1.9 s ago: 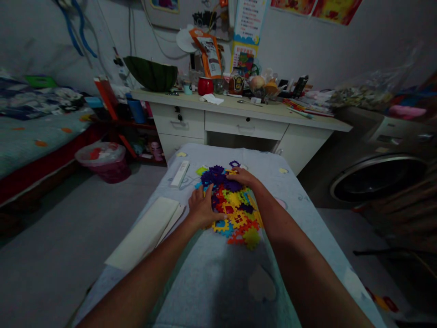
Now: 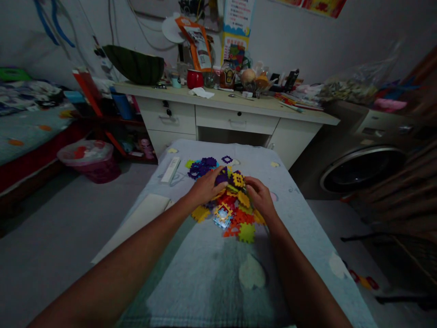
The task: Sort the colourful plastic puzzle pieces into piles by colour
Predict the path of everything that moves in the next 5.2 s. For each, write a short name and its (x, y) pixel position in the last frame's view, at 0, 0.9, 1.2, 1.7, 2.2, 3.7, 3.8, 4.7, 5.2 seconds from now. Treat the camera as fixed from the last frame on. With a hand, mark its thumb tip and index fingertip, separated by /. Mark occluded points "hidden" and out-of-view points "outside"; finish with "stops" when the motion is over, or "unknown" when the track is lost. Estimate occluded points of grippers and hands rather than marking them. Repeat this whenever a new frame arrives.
purple open-frame puzzle piece: (227, 159) (227, 159) (227, 159) (227, 159) (227, 159) (235, 165) hidden hidden hidden
left hand: (227, 183)/(224, 167) (218, 170)/(211, 160) (221, 173)/(220, 169) (230, 203)/(226, 175) (232, 206)/(233, 185) (233, 163)/(232, 163) unknown
right hand: (248, 187)/(244, 180) (253, 188)/(255, 181) (252, 188)/(254, 182) (253, 187)/(253, 184) (253, 187)/(254, 182) (253, 188)/(256, 181) (253, 188)/(256, 181) (242, 194)/(242, 185) (233, 199)/(233, 195)

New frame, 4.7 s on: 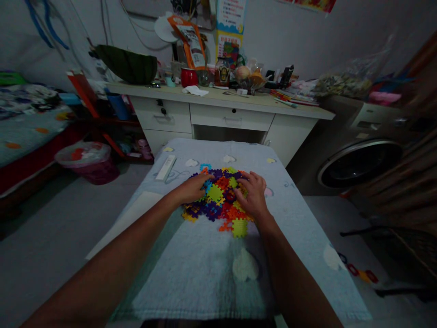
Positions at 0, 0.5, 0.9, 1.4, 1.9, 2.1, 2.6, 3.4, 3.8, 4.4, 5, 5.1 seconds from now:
left hand: (202, 190)/(216, 180) (214, 192)/(219, 186) (210, 189)/(212, 185) (205, 187)/(197, 177) (207, 188)/(202, 176) (201, 185)/(199, 175) (208, 194)/(207, 180) (215, 199)/(209, 176) (200, 228)/(197, 190) (221, 224)/(210, 187) (230, 192)/(222, 161) (224, 185)/(218, 157)
right hand: (235, 189)/(236, 181) (227, 195)/(228, 190) (241, 187)/(243, 184) (242, 187)/(247, 177) (223, 191)/(219, 175) (214, 187)/(209, 175) (217, 164)/(223, 158) (227, 194)/(221, 177) (249, 214)/(257, 191) (232, 198)/(235, 185) (233, 182)/(234, 174) (233, 178)/(235, 171)

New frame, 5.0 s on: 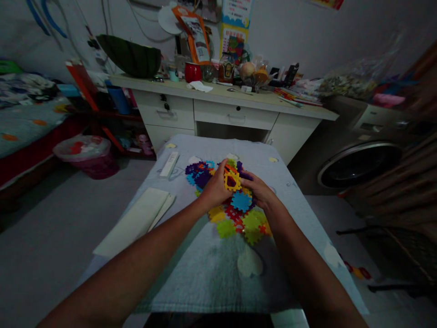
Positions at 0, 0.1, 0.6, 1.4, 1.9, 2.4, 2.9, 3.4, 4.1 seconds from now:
pile of colourful puzzle pieces: (232, 199) (231, 196) (228, 193) (229, 199) (226, 199) (229, 195) (227, 187) stops
left hand: (235, 191)/(227, 159) (229, 183)/(223, 155) (205, 169)/(200, 162) (220, 188)/(222, 171) (210, 234)/(206, 187) (225, 234)/(219, 192) (226, 187)/(221, 172) (210, 228)/(201, 187) (218, 187)/(209, 171)
right hand: (239, 181)/(239, 173) (239, 176)/(239, 170) (251, 216)/(254, 188) (241, 187)/(241, 175) (247, 218)/(252, 189) (240, 229)/(242, 200) (237, 183)/(242, 166) (236, 207)/(246, 187) (241, 159)/(243, 158)

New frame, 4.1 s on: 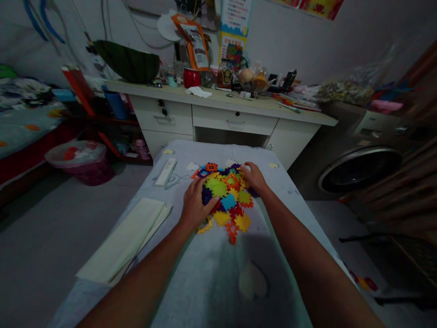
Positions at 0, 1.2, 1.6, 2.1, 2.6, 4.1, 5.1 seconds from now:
pile of colourful puzzle pieces: (225, 196) (216, 199) (221, 206) (225, 206) (222, 208) (217, 201) (218, 200)
left hand: (217, 197)/(208, 179) (199, 186)/(193, 175) (202, 190)/(196, 174) (203, 192)/(209, 184) (204, 190)/(205, 180) (202, 186)/(202, 182) (202, 186)/(201, 181)
right hand: (241, 166)/(243, 164) (193, 177)/(196, 165) (208, 178)/(204, 178) (256, 179)/(257, 176) (241, 182)/(236, 177) (211, 234)/(212, 205) (230, 224)/(235, 199)

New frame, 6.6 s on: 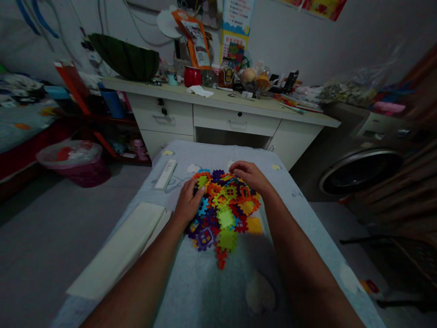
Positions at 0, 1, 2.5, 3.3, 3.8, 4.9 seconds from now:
purple square puzzle piece: hidden (242, 192) (237, 157) (230, 160) stops
orange puzzle piece: hidden hidden (229, 170) (227, 170) (230, 168) (263, 167)
right hand: (234, 172)/(230, 173) (247, 179)/(245, 176) (241, 161)/(240, 159) (228, 172)/(224, 168) (230, 171)/(230, 167) (265, 170)/(262, 166)

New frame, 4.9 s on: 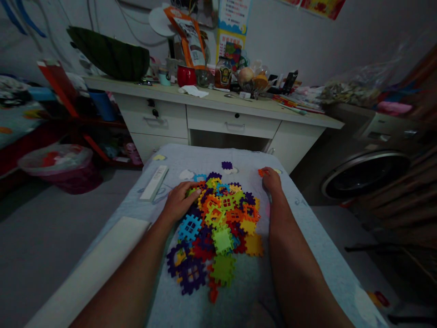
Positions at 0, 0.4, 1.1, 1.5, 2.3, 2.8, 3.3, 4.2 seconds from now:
orange puzzle piece: (262, 172) (262, 173) (261, 167) (259, 166) (264, 168) (268, 187) stops
right hand: (265, 175)/(262, 171) (268, 177)/(266, 174) (260, 177)/(258, 173) (257, 174)/(258, 167) (264, 173)/(268, 165) (266, 192)/(269, 183) (244, 194)/(241, 191) (266, 165)/(263, 163)

